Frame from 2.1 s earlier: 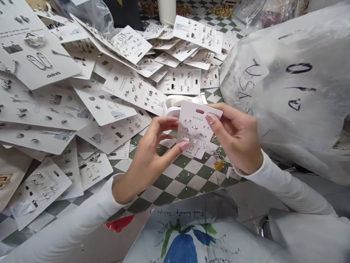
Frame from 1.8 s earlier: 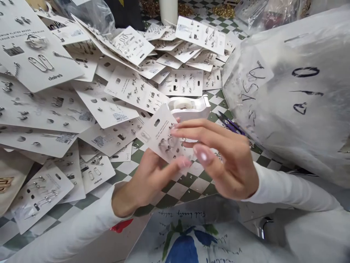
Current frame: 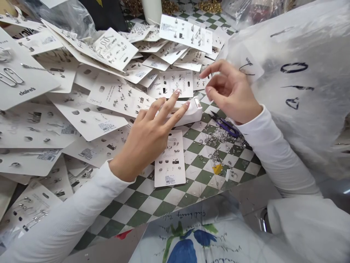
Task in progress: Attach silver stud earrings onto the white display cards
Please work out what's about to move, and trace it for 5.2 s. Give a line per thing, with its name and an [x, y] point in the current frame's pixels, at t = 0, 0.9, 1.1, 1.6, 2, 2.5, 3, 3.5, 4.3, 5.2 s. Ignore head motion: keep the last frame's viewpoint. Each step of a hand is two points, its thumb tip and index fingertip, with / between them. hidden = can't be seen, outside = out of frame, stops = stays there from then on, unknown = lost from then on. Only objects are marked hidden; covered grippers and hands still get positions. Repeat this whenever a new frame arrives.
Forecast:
white earring display card: [170, 159] [170, 159] [170, 159] [170, 159] [170, 159] [170, 159] [170, 159] [172, 156] [177, 157] [177, 159]
left hand: [162, 125]/[190, 104] [165, 123]/[188, 105] [165, 122]/[189, 105] [165, 122]/[188, 104] [164, 123]/[189, 104] [164, 124]/[191, 104] [167, 122]/[189, 101] [177, 154]/[158, 149] [181, 148]/[179, 151] [187, 154]/[182, 149]
right hand: [201, 95]/[204, 84] [206, 98]/[214, 106] [207, 98]/[215, 105] [206, 96]/[219, 106] [208, 96]/[219, 106] [208, 99]/[218, 107] [209, 103]/[217, 112] [192, 102]/[203, 118] [180, 140]/[190, 148] [181, 143]/[195, 149]

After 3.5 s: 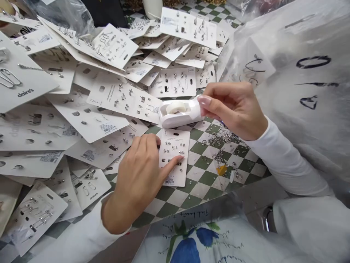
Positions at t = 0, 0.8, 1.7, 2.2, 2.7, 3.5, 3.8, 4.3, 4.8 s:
left hand: [180, 155]/[160, 149] [184, 149]/[182, 152] [191, 156]/[185, 150] [192, 154]/[186, 150] [189, 153]/[184, 146] [189, 153]/[184, 147] [190, 155]/[186, 149] [191, 152]/[186, 148] [192, 152]/[186, 141]
right hand: [196, 102]/[207, 118] [183, 142]/[194, 150] [184, 144]/[198, 150] [183, 147]/[195, 152] [183, 133]/[193, 138] [188, 147]/[192, 149] [187, 145]/[191, 150] [182, 144]/[187, 148] [188, 136]/[184, 131]

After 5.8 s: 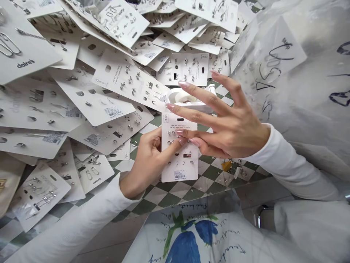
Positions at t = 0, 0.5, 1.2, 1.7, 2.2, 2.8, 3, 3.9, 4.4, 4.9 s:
white earring display card: [179, 143] [183, 142] [175, 133] [172, 131] [171, 131] [172, 131] [171, 131] [180, 126] stops
left hand: [192, 138]/[181, 147] [194, 142]/[187, 148] [186, 139]/[171, 157] [183, 131]/[170, 150] [183, 131]/[166, 150] [183, 130]/[173, 147] [184, 130]/[177, 144] [194, 129]/[199, 133] [197, 130]/[199, 134] [197, 127]/[201, 129]
right hand: [189, 139]/[188, 142] [220, 75]/[213, 83] [198, 75]/[214, 91] [209, 78]/[226, 91] [228, 92]/[236, 70] [229, 95]/[248, 74] [229, 93]/[248, 74] [227, 92]/[243, 75] [227, 96]/[240, 79] [227, 101]/[234, 89]

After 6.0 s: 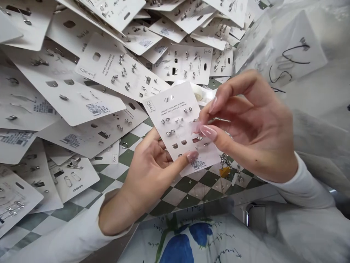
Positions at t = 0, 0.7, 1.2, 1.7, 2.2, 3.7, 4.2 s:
white earring display card: [182, 129] [178, 124] [178, 124] [179, 123] [179, 123] [169, 118] [165, 121]
left hand: [206, 156]/[187, 123] [212, 170]/[192, 127] [208, 160]/[193, 126] [208, 164]/[195, 129] [203, 155]/[192, 127] [191, 143]/[179, 121] [191, 148]/[179, 124]
right hand: [202, 140]/[219, 117] [204, 151]/[216, 153] [208, 146]/[218, 151] [208, 146]/[216, 152] [207, 138]/[212, 156] [202, 130]/[186, 130] [195, 136]/[179, 111]

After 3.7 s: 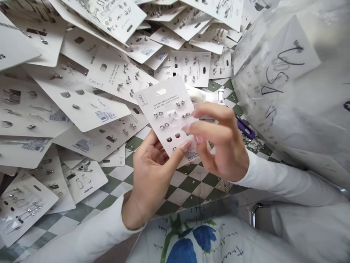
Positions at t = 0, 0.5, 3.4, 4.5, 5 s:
white earring display card: [171, 121] [167, 125] [71, 159] stops
white earring display card: hidden hidden hidden [196, 145] [196, 158]
left hand: [192, 144]/[181, 124] [193, 149]/[180, 126] [156, 182]/[149, 149] [161, 168]/[146, 150] [206, 185]/[189, 162]
right hand: [202, 132]/[187, 132] [196, 138]/[180, 115] unknown

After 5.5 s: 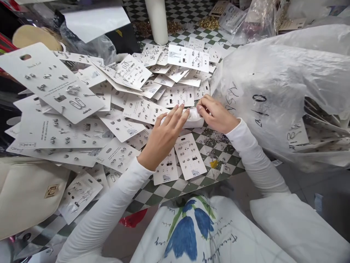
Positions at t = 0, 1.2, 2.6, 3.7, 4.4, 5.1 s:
left hand: [180, 126]/[190, 110] [174, 126]/[194, 112] [184, 186]/[191, 174] [193, 189]/[192, 171] [191, 188]/[192, 169] [190, 187]/[195, 174]
right hand: [198, 106]/[200, 112] [206, 114]/[212, 108] [197, 162]/[196, 163] stops

